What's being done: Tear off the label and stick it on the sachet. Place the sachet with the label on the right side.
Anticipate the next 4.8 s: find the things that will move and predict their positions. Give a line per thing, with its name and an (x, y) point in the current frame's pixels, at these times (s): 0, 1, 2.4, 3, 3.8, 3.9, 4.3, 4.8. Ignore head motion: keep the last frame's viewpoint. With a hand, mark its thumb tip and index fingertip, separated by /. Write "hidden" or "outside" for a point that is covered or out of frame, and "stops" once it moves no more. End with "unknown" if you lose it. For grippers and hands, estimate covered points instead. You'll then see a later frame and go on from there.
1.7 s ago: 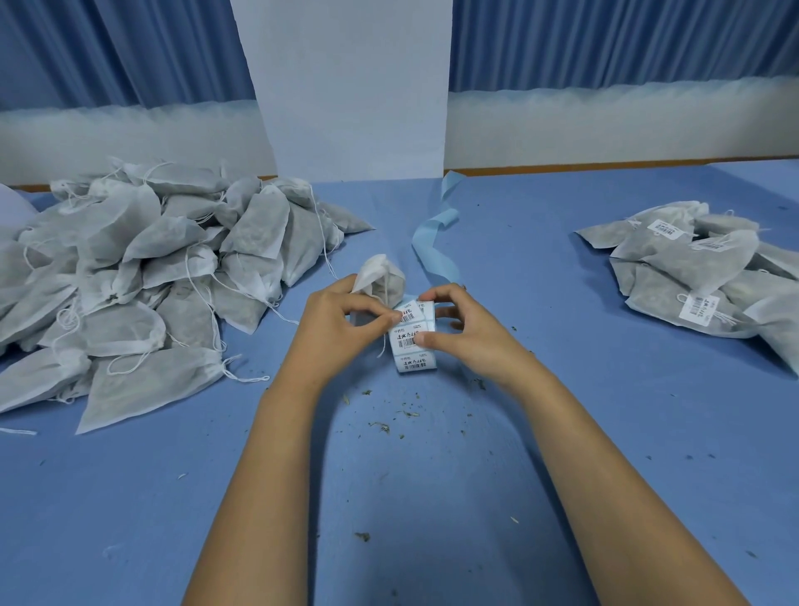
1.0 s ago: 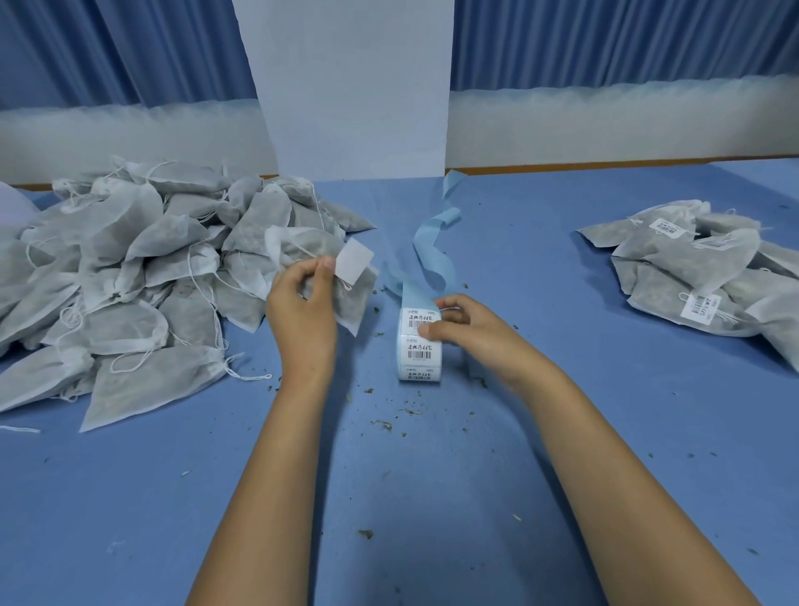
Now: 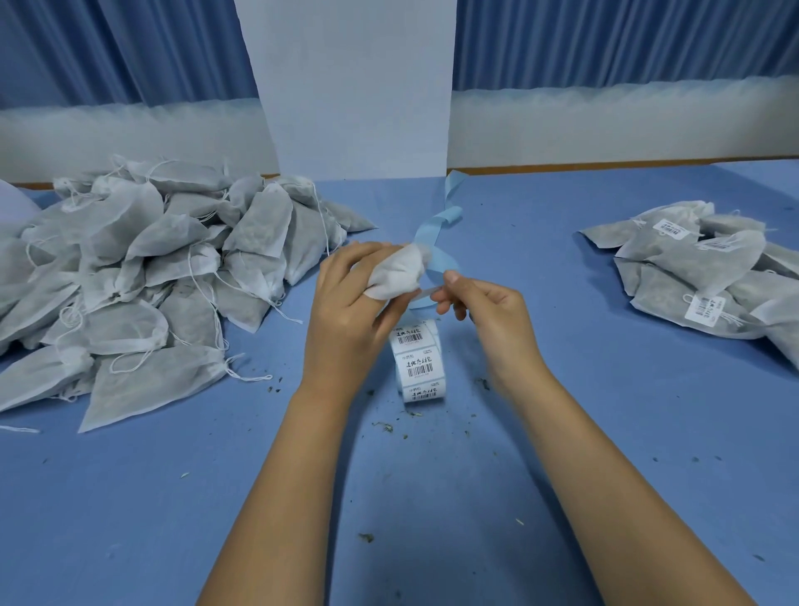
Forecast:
white drawstring sachet: (397, 271) (356, 247) (441, 199) (724, 236) (716, 237) stops
white drawstring sachet: (184, 265) (184, 265) (184, 265) (184, 265) (184, 265) (184, 265) (184, 265) (261, 330)
white barcode label: (422, 297) (364, 267) (440, 199) hidden hidden hidden hidden hidden
left hand: (408, 276)/(404, 264) (383, 278)/(367, 233) (424, 192)/(385, 154) (687, 264)/(622, 256) (281, 324)/(280, 312) (280, 324)/(279, 319) (277, 318)/(274, 319) (395, 270)/(391, 281)
right hand: (445, 271)/(433, 300) (375, 268)/(384, 282) (452, 212)/(447, 216) (780, 228)/(739, 238) (449, 317)/(439, 316) (444, 324)/(434, 327) (441, 328)/(431, 333) (398, 314)/(398, 266)

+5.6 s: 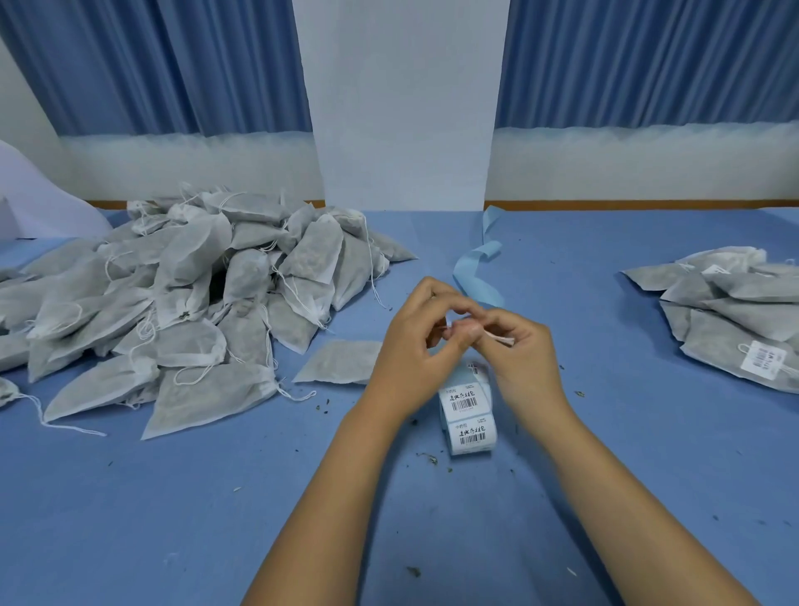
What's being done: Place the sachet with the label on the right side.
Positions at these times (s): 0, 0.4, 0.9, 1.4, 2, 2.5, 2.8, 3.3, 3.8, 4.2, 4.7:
white drawstring sachet: (343, 364) (362, 375) (386, 388) (376, 415) (387, 408) (389, 410) (385, 416) (383, 418) (380, 417) (367, 357) (384, 300)
left hand: (478, 323)/(481, 318) (418, 315)/(419, 322) (408, 298)/(421, 309) (460, 353)/(458, 356) (444, 316)/(448, 326) (453, 322)/(466, 332) (457, 332)/(471, 327) (439, 340)/(472, 317) (430, 326)/(457, 288) (380, 311)/(400, 302) (338, 263)/(372, 262)
right hand: (451, 330)/(451, 327) (501, 314)/(495, 312) (471, 325)/(469, 332) (481, 314)/(475, 323) (449, 336)/(452, 343) (462, 320)/(467, 330) (478, 320)/(477, 331) (487, 318)/(487, 329) (506, 310)/(504, 317) (519, 298)/(515, 304) (413, 356)/(414, 359)

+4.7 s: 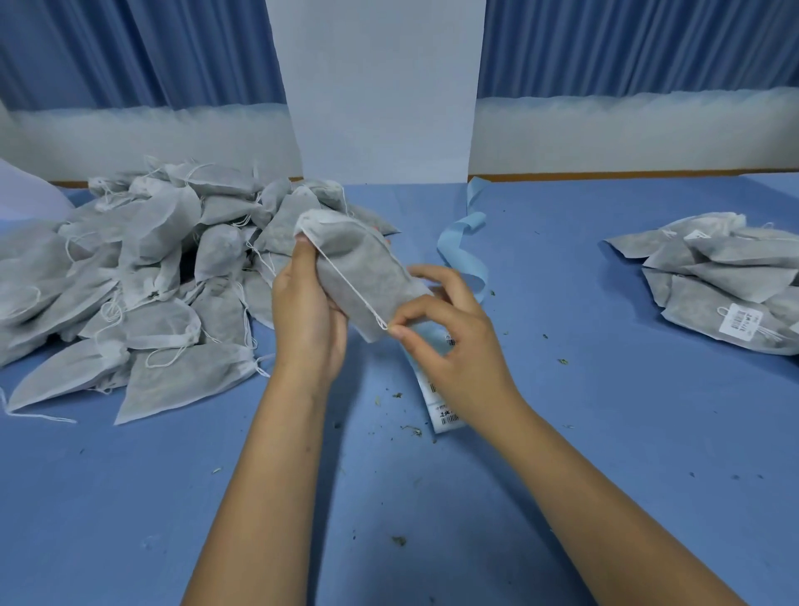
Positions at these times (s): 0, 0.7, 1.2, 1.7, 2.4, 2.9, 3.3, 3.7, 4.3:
white drawstring sachet: (362, 271) (374, 259) (445, 277) (443, 291) (447, 298) (321, 235) (447, 242) (410, 241) (438, 249)
roll of barcode labels: (443, 400) (451, 390) (452, 370) (447, 364) (451, 367) (448, 359) (458, 373) stops
white barcode label: (432, 389) (447, 379) (449, 333) (445, 337) (448, 343) (349, 244) (460, 301) (459, 293) (443, 276)
left hand: (312, 233)/(348, 231) (383, 271)/(364, 242) (459, 353)/(456, 317) (441, 334)/(437, 327) (441, 339)/(439, 331) (319, 248)/(338, 262) (437, 282)/(431, 274) (434, 281)/(420, 259) (443, 297)/(448, 245)
right hand: (394, 327)/(394, 331) (428, 378)/(431, 332) (443, 320)/(454, 323) (445, 331)/(447, 320) (444, 336)/(444, 322) (444, 324)/(460, 317) (479, 274)/(450, 303) (477, 296)/(468, 308) (455, 288)/(461, 294)

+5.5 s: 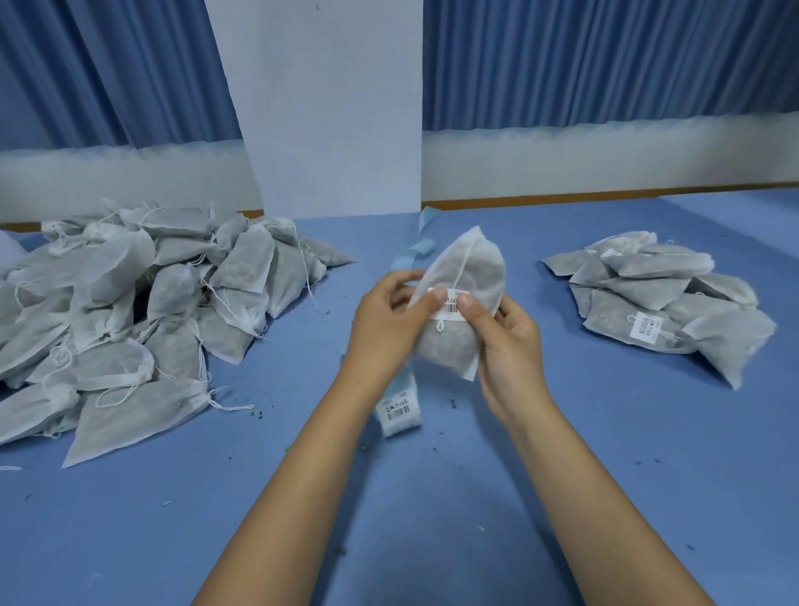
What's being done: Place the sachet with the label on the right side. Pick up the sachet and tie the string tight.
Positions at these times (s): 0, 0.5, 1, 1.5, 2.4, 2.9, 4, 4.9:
white drawstring sachet: (459, 300) (613, 286) (659, 277) stops
white drawstring sachet: (245, 260) (245, 260) (245, 260) (245, 260) (224, 272) (273, 356) (324, 381) (334, 385)
white barcode label: (451, 305) (619, 277) (673, 271) stops
left hand: (441, 291)/(437, 279) (541, 302)/(546, 322) (519, 298)/(532, 298) (262, 347)/(260, 328) (312, 306)/(335, 292) (356, 303)/(367, 287) (326, 303)/(340, 288) (349, 300)/(351, 302)
right hand: (459, 295)/(454, 288) (617, 305)/(608, 303) (492, 318)/(476, 311) (420, 348)/(415, 354) (412, 313)/(405, 304) (366, 311)/(359, 311) (360, 330)/(357, 333) (364, 320)/(359, 325)

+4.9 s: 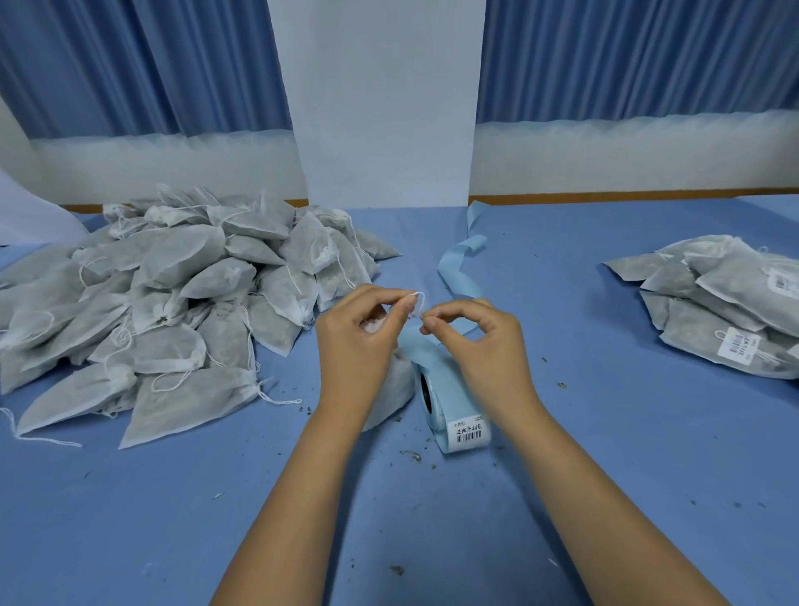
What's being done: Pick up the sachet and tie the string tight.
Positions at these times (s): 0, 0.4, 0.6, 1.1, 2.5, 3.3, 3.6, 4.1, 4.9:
white drawstring sachet: (391, 387) (397, 391) (398, 390) (394, 395) (390, 289) (431, 303) (439, 321) (419, 322) (426, 321)
roll of barcode labels: (454, 410) (454, 410) (454, 410) (454, 410) (454, 410) (448, 386) (447, 380) stops
white barcode label: (468, 432) (468, 432) (468, 432) (468, 432) (468, 432) (451, 371) (450, 359) (444, 346) (439, 342)
left hand: (413, 297)/(417, 300) (423, 307)/(432, 313) (428, 308)/(438, 317) (432, 308)/(446, 301) (382, 277)/(391, 268) (416, 327)/(429, 308) (444, 372)/(447, 341) (434, 347)/(428, 339) (430, 333)/(434, 345)
right hand: (426, 319)/(422, 325) (429, 309)/(432, 311) (436, 311)/(440, 312) (457, 306)/(452, 310) (421, 320)/(416, 319) (443, 343)/(436, 344) (449, 328)/(439, 345) (447, 361)/(458, 358) (445, 363)/(462, 356)

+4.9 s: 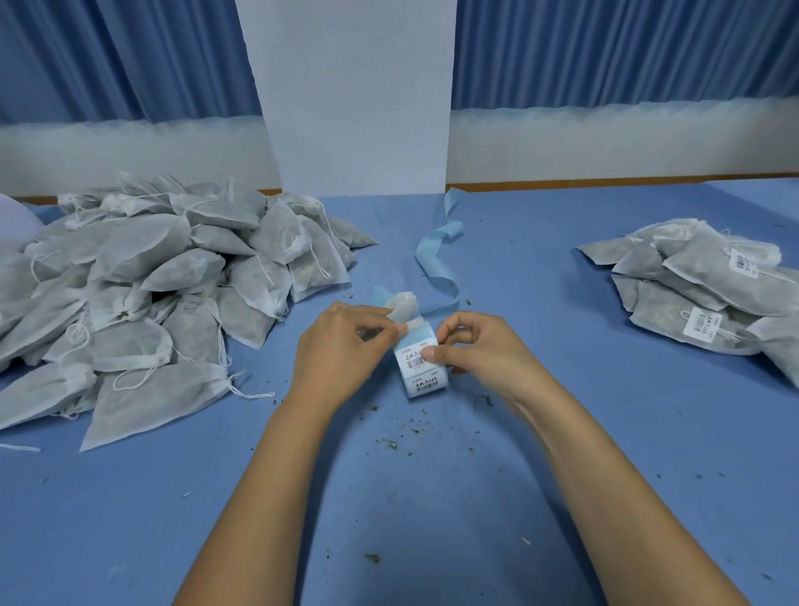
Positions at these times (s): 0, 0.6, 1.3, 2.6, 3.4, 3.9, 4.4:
white drawstring sachet: (399, 309) (395, 345) (329, 274) (370, 289) (354, 294) (356, 285) (383, 291)
white barcode label: (411, 329) (405, 305) (332, 270) (453, 267) (471, 257) (407, 307) (449, 253)
left hand: (404, 321)/(408, 332) (387, 304)/(399, 326) (316, 267)/(343, 266) (374, 294)/(352, 248) (347, 303)/(352, 271) (352, 293)/(316, 252) (370, 309)/(391, 296)
right hand: (420, 350)/(436, 343) (428, 333)/(450, 342) (421, 322)/(420, 331) (453, 292)/(466, 267) (457, 287)/(489, 248) (418, 318)/(421, 285) (426, 309)/(468, 245)

